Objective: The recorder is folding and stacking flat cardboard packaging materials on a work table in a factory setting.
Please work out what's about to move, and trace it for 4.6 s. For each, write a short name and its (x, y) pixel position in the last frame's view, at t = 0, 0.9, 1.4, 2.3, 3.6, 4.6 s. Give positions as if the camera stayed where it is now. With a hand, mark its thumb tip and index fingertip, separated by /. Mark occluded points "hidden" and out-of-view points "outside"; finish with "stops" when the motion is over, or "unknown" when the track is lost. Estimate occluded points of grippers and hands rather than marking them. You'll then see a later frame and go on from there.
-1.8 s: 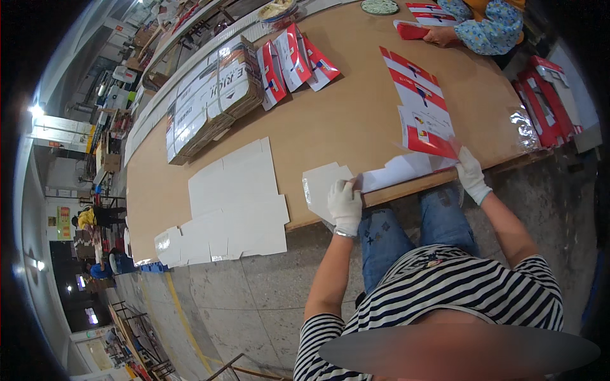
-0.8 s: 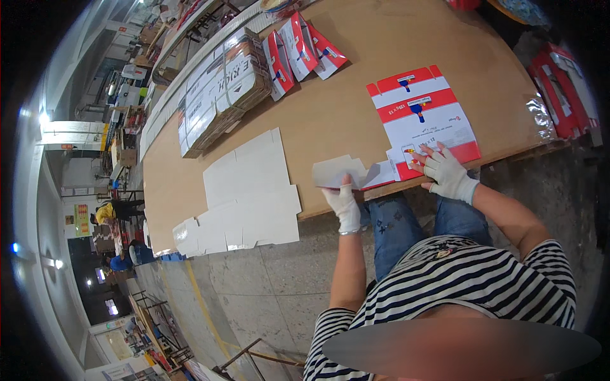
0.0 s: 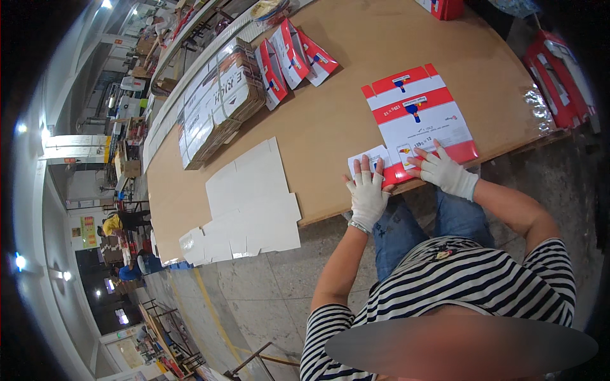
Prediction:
red and white cardboard box blank: (417, 129) (421, 130) (437, 124) (316, 59) stops
red and white cardboard box blank: (250, 205) (250, 205) (250, 205) (276, 188) (417, 145) (466, 125)
left hand: (392, 186)/(378, 160) (395, 175)/(376, 151) (435, 197)/(420, 172) (322, 229)/(323, 223) (418, 187)/(422, 172) (440, 196)/(439, 161)
right hand: (425, 177)/(411, 170) (425, 178)/(412, 170) (466, 181)/(466, 172) (344, 152)/(332, 139) (473, 155)/(482, 126) (473, 159)/(472, 152)

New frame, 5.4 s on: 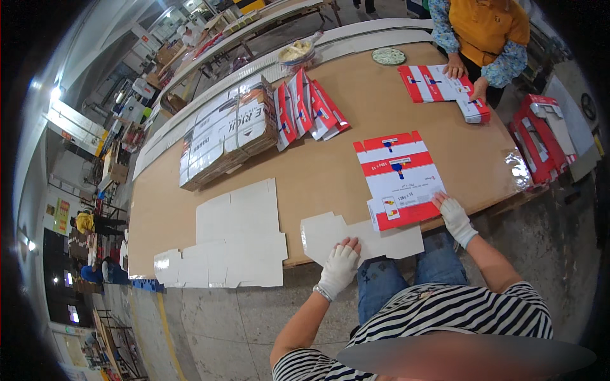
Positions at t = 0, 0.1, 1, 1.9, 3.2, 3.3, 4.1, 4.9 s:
red and white cardboard box blank: (398, 195) (399, 193) (407, 189) (405, 184) (409, 183) (409, 183) (425, 175) (341, 109)
red and white cardboard box blank: (236, 240) (236, 240) (236, 240) (236, 240) (236, 240) (236, 240) (236, 240) (257, 220)
left hand: (355, 260)/(359, 244) (350, 259)/(355, 242) (377, 251)/(360, 217) (330, 241)/(294, 236) (376, 232)/(369, 210) (377, 232)/(369, 210) (404, 246)/(390, 221) (285, 269)/(288, 260)
right hand: (442, 211)/(434, 198) (443, 209)/(435, 196) (408, 236)/(397, 220) (404, 238)/(395, 221) (410, 230)/(398, 224) (410, 230)/(398, 224) (455, 218)/(454, 209) (343, 177)/(335, 161)

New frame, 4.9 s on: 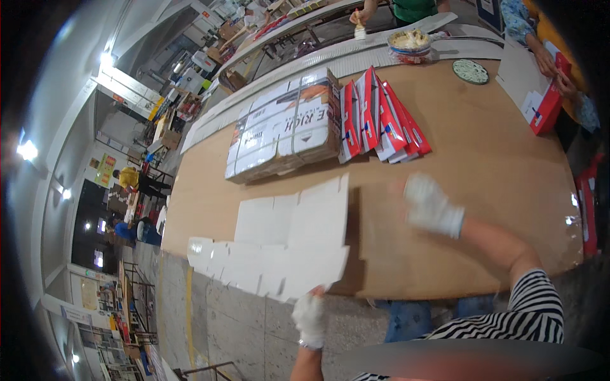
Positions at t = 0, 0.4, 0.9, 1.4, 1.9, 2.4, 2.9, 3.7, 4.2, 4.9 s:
red and white cardboard box blank: (300, 238) (437, 261) (476, 263) (479, 247) (488, 244) (507, 254) (459, 240) (463, 233) (469, 237) (474, 232)
left hand: (318, 297)/(323, 290) (393, 305)/(394, 272) (427, 278)/(428, 265) (462, 277)/(464, 261) (468, 288)/(474, 253) (469, 296)/(484, 265) (424, 321)/(435, 284) (422, 280)/(409, 248) (376, 285)/(335, 260) (415, 280)/(420, 255)
right hand: (405, 213)/(401, 193) (481, 289)/(476, 285) (517, 292)/(520, 276) (517, 277)/(542, 263) (500, 292)/(517, 278) (492, 282)/(489, 283) (489, 272)/(487, 254) (466, 284)/(458, 266) (455, 289)/(451, 270) (458, 279)/(448, 268)

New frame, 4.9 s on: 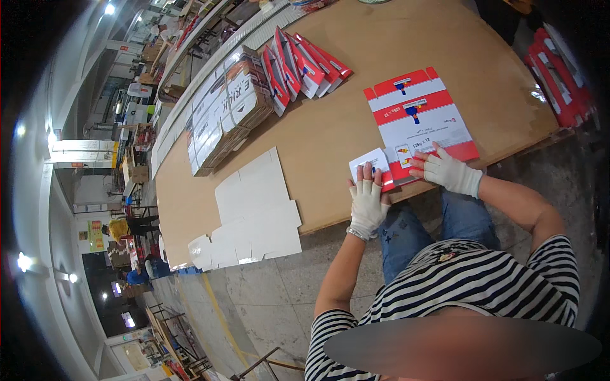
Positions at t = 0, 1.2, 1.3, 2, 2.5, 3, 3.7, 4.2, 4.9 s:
red and white cardboard box blank: (419, 129) (444, 136) (428, 126) (332, 57) stops
left hand: (387, 195)/(378, 169) (432, 183)/(423, 171) (422, 198)/(409, 175) (292, 250)/(286, 241) (315, 241)/(290, 231) (273, 236)/(271, 236) (285, 245)/(281, 243) (277, 253)/(266, 274) (276, 244)/(273, 241)
right hand: (428, 179)/(412, 171) (461, 199)/(460, 191) (475, 174)/(474, 168) (345, 69)/(339, 57) (436, 210)/(422, 198) (443, 220)/(430, 211) (309, 233)/(281, 231) (280, 237)/(274, 237) (279, 231)/(267, 232)

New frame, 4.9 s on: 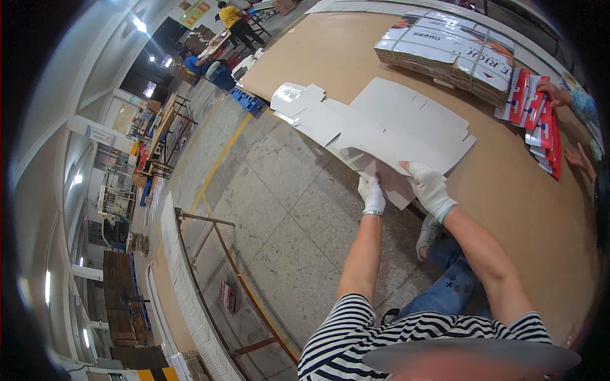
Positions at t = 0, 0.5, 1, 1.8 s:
red and white cardboard box blank: (400, 133) (421, 134) (530, 271) (546, 284)
left hand: (374, 174)/(373, 168) (386, 180)/(382, 175) (456, 250)/(474, 224) (502, 287)/(509, 281)
right hand: (408, 176)/(400, 164) (442, 161)/(437, 144) (517, 315)/(514, 309) (530, 319)/(550, 316)

